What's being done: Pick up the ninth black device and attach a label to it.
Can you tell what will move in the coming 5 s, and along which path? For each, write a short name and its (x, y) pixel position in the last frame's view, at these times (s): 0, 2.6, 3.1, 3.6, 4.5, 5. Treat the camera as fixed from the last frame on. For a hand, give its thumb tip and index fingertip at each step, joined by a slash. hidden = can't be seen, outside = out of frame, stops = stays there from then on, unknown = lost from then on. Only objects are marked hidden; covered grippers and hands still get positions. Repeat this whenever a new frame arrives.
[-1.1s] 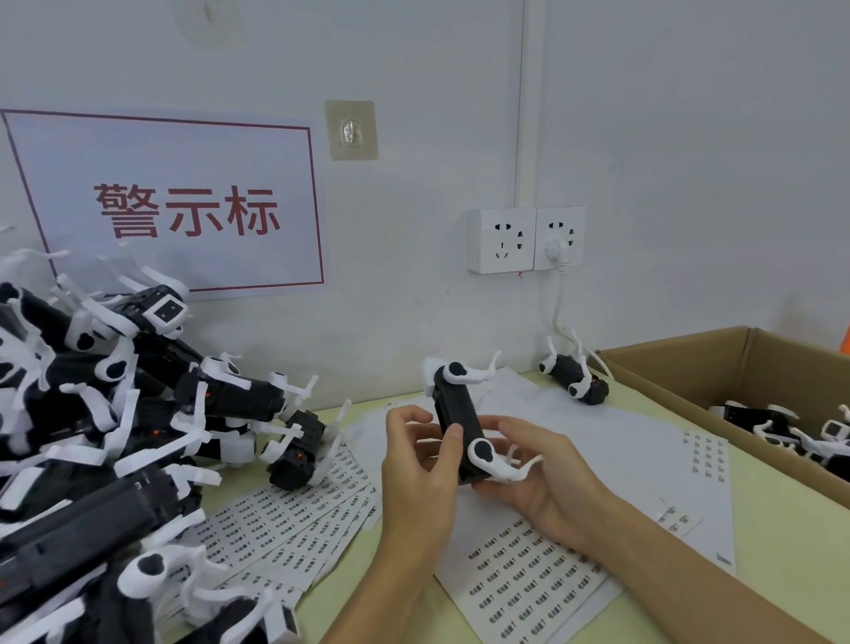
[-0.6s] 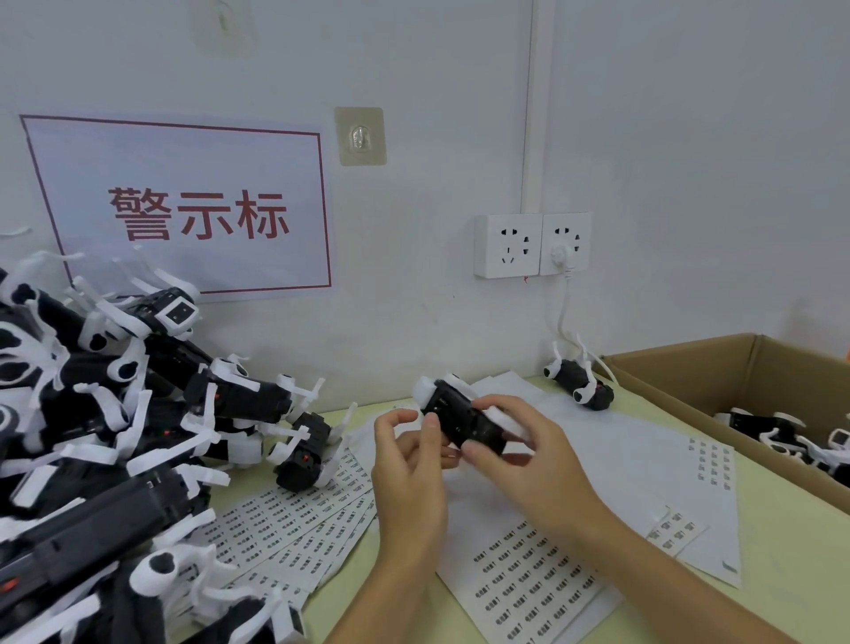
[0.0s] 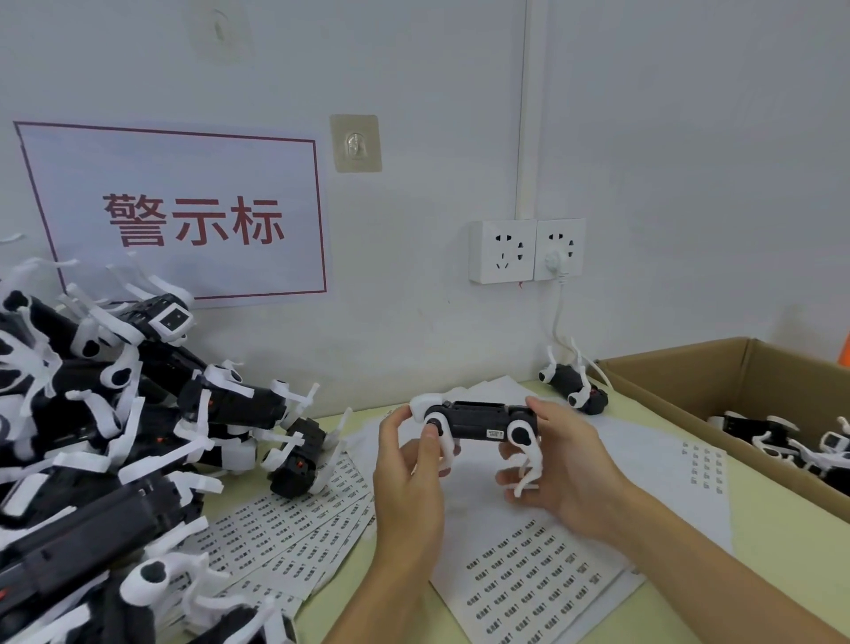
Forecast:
black robot dog toy with white legs: (475, 421) hidden outside stops

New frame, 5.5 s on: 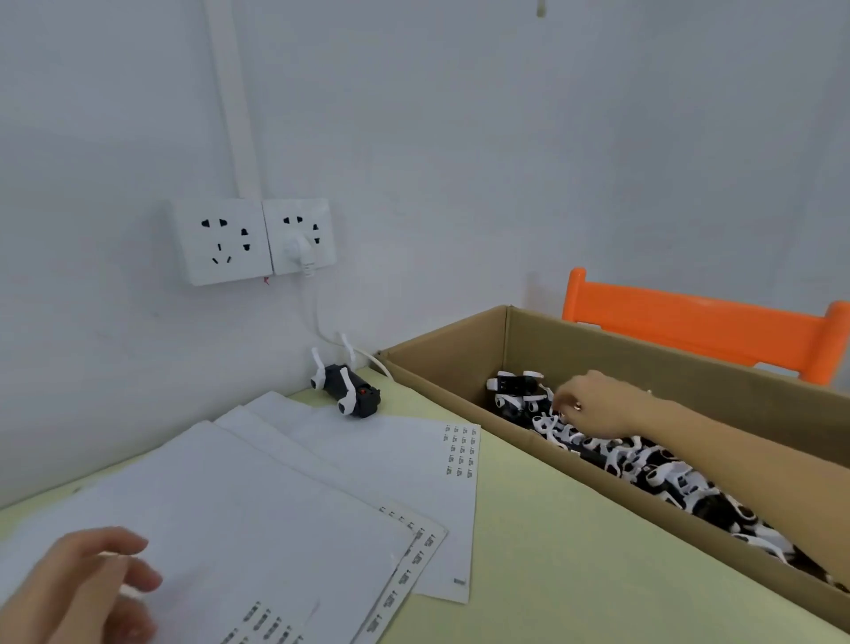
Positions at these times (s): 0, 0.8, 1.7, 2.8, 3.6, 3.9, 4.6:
black robot dog toy with white legs: hidden outside outside (42, 533) (130, 517) (106, 533) (106, 533)
sheet of small printed labels: (259, 624) (259, 624) (259, 624) (259, 624) (259, 624) (259, 624) outside
left hand: (127, 595)/(167, 600) (173, 624)/(197, 581) outside (52, 586)/(50, 546) (130, 594)/(163, 571) (190, 608)/(221, 578) (201, 626)/outside
right hand: (568, 402)/(554, 409) (208, 545)/(156, 560) (181, 561)/(137, 578) (48, 567)/(42, 558) (208, 531)/(162, 473) (219, 498)/(188, 440) (298, 590)/(298, 543)

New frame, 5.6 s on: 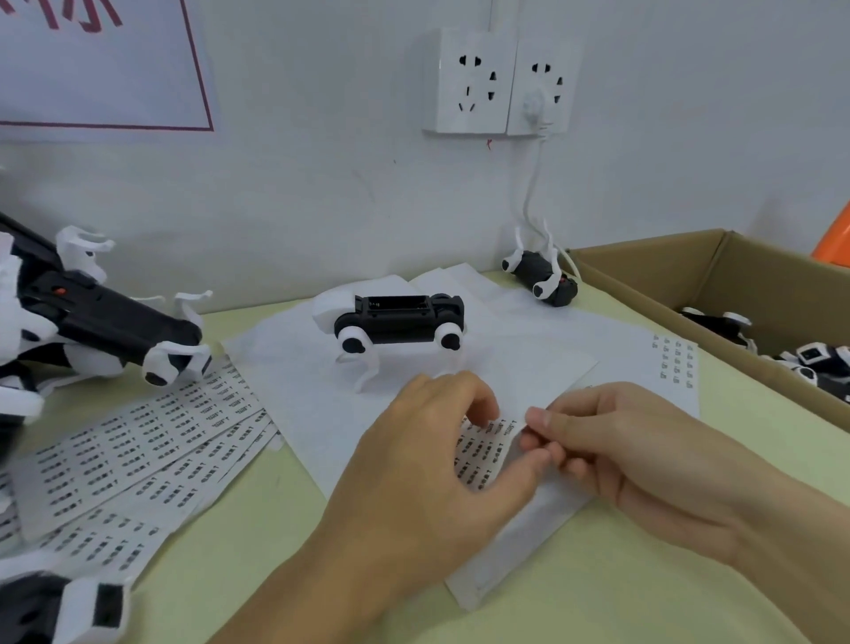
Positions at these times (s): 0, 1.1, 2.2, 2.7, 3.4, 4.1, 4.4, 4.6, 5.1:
black robot dog toy with white legs: (398, 320) (398, 320) (398, 320) (398, 320) (398, 320) (398, 320) (398, 320) (398, 320) (423, 316)
sheet of small printed labels: (481, 458) (457, 527) (460, 525) (476, 508) (491, 486) (510, 480) (451, 555) stops
left hand: (560, 461)/(505, 431) (495, 407)/(497, 439) (486, 421)/(484, 459) (468, 421)/(473, 450) (469, 393)/(458, 425) (496, 422)/(497, 390) (472, 379)/(491, 395) (434, 389)/(455, 386) (386, 328)/(368, 296)
right hand: (520, 424)/(522, 458) (492, 438)/(488, 458) (500, 442)/(518, 466) (545, 436)/(556, 480) (502, 418)/(466, 416) (519, 389)/(488, 382) (501, 397)/(490, 410) (502, 391)/(496, 406) (500, 390)/(500, 390)

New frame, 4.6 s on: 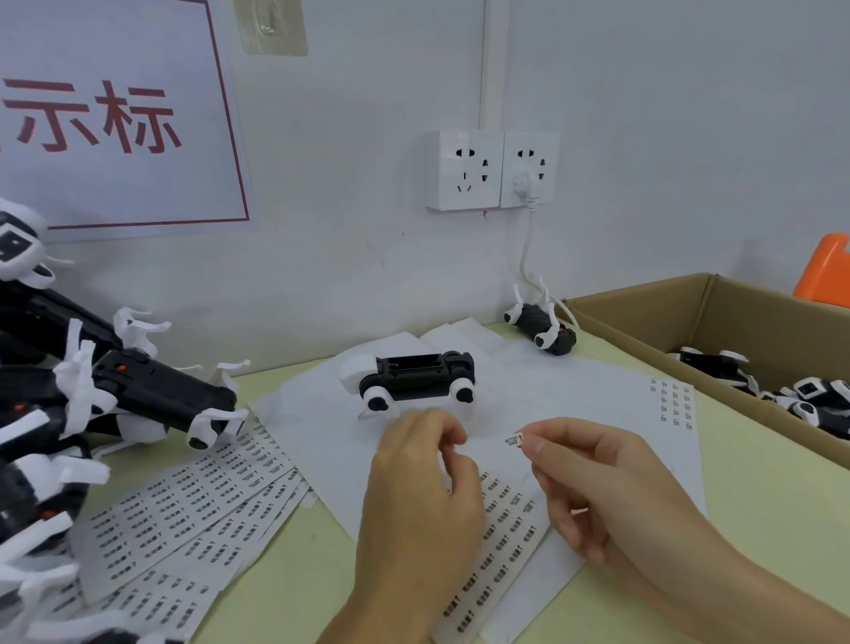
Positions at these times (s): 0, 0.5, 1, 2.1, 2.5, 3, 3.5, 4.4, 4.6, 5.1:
black robot dog toy with white legs: (417, 377) (440, 376) (443, 390) (495, 438) (500, 465) (507, 472) stops
small white printed label: (514, 440) (516, 440) (520, 434) (550, 401) (547, 411) (536, 445) (531, 446) (530, 447) (530, 446) hidden
left hand: (452, 442)/(471, 439) (407, 388)/(391, 361) (435, 388)/(414, 357) (509, 431)/(521, 448) (520, 455)/(523, 377) (545, 474)/(541, 385) (546, 467)/(551, 388) (547, 462)/(547, 390) (546, 461)/(549, 389) (548, 454)/(552, 390)
right hand: (514, 442)/(510, 456) (512, 440)/(512, 440) (521, 432)/(518, 435) (571, 409)/(549, 403) (554, 412)/(563, 433) (541, 437)/(550, 471) (536, 437)/(542, 468) stops

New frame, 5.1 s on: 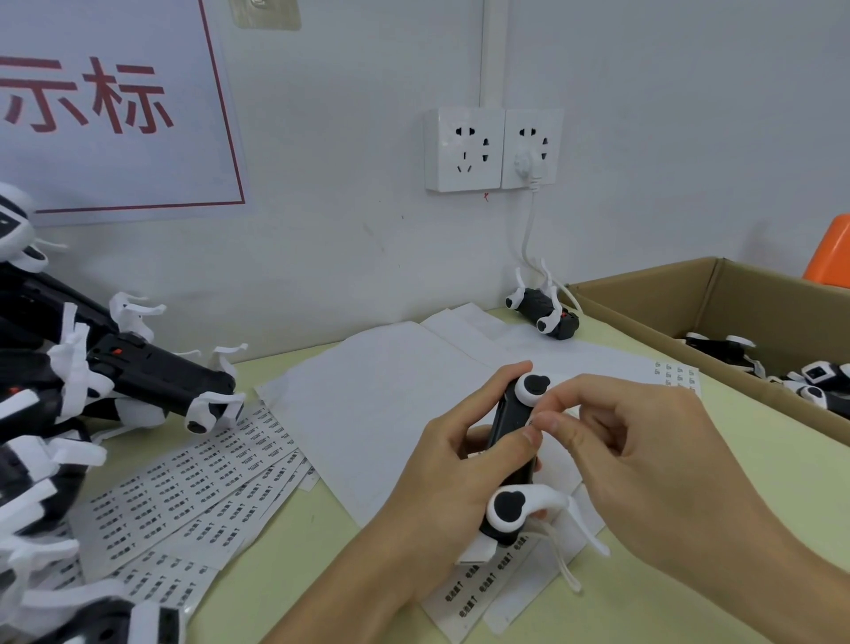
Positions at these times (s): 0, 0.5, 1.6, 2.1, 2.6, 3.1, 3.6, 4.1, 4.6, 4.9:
black robot dog toy with white legs: (510, 455) (512, 457) (512, 458) (499, 453) (495, 450) (493, 453) (494, 453) (497, 453) (514, 450) (526, 460)
small white printed label: hidden hidden hidden (516, 421) (510, 412) (509, 415) (510, 414) (523, 415) (537, 415) (558, 435)
left hand: (548, 433)/(553, 369) (544, 435)/(556, 371) (542, 440)/(552, 370) (524, 443)/(526, 361) (494, 450)/(533, 366) (495, 443)/(532, 368) (504, 437)/(535, 369) (506, 436)/(533, 368) (528, 440)/(516, 411) (532, 447)/(539, 423)
right hand: (537, 418)/(538, 444) (534, 428)/(539, 441) (531, 426)/(545, 428) (563, 449)/(492, 422) (568, 466)/(483, 452) (568, 474)/(494, 436) (573, 469)/(489, 427) (582, 458)/(498, 427) (608, 366)/(563, 352) (562, 395)/(525, 387)

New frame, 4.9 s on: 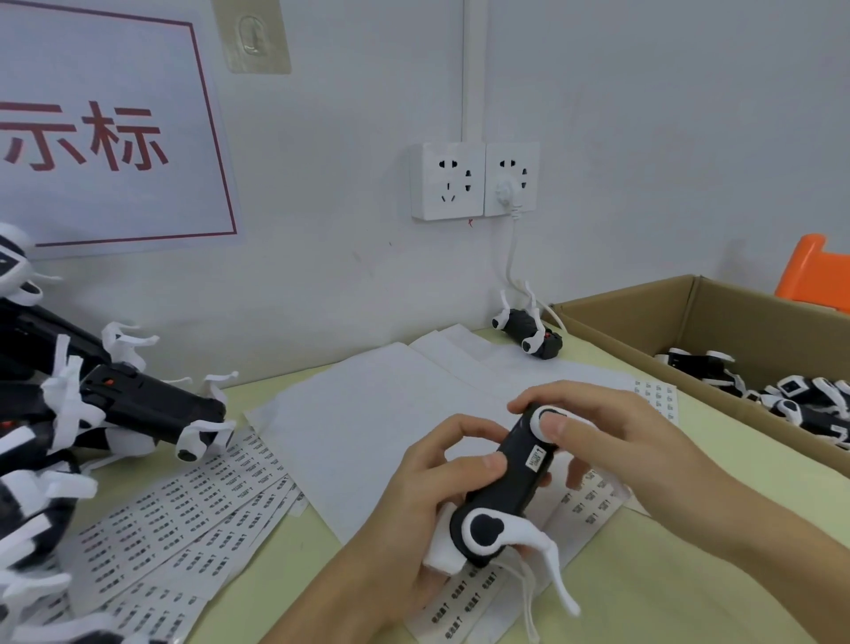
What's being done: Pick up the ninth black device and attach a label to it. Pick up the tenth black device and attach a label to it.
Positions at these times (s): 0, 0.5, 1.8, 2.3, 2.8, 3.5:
black robot dog toy with white legs: (506, 483) (512, 411) (508, 412) (534, 429) (742, 343) hidden
small white printed label: (535, 458) (543, 405) (534, 417) (563, 451) hidden hidden
left hand: (510, 471)/(518, 446) (469, 415)/(486, 406) (460, 406)/(470, 398) (495, 465)/(480, 420) (467, 437)/(477, 423) (511, 491)/(545, 507)
right hand: (539, 419)/(505, 411) (557, 379)/(552, 377) (563, 410)/(539, 388) (582, 475)/(556, 413) (786, 350)/(753, 356) (618, 415)/(601, 439)

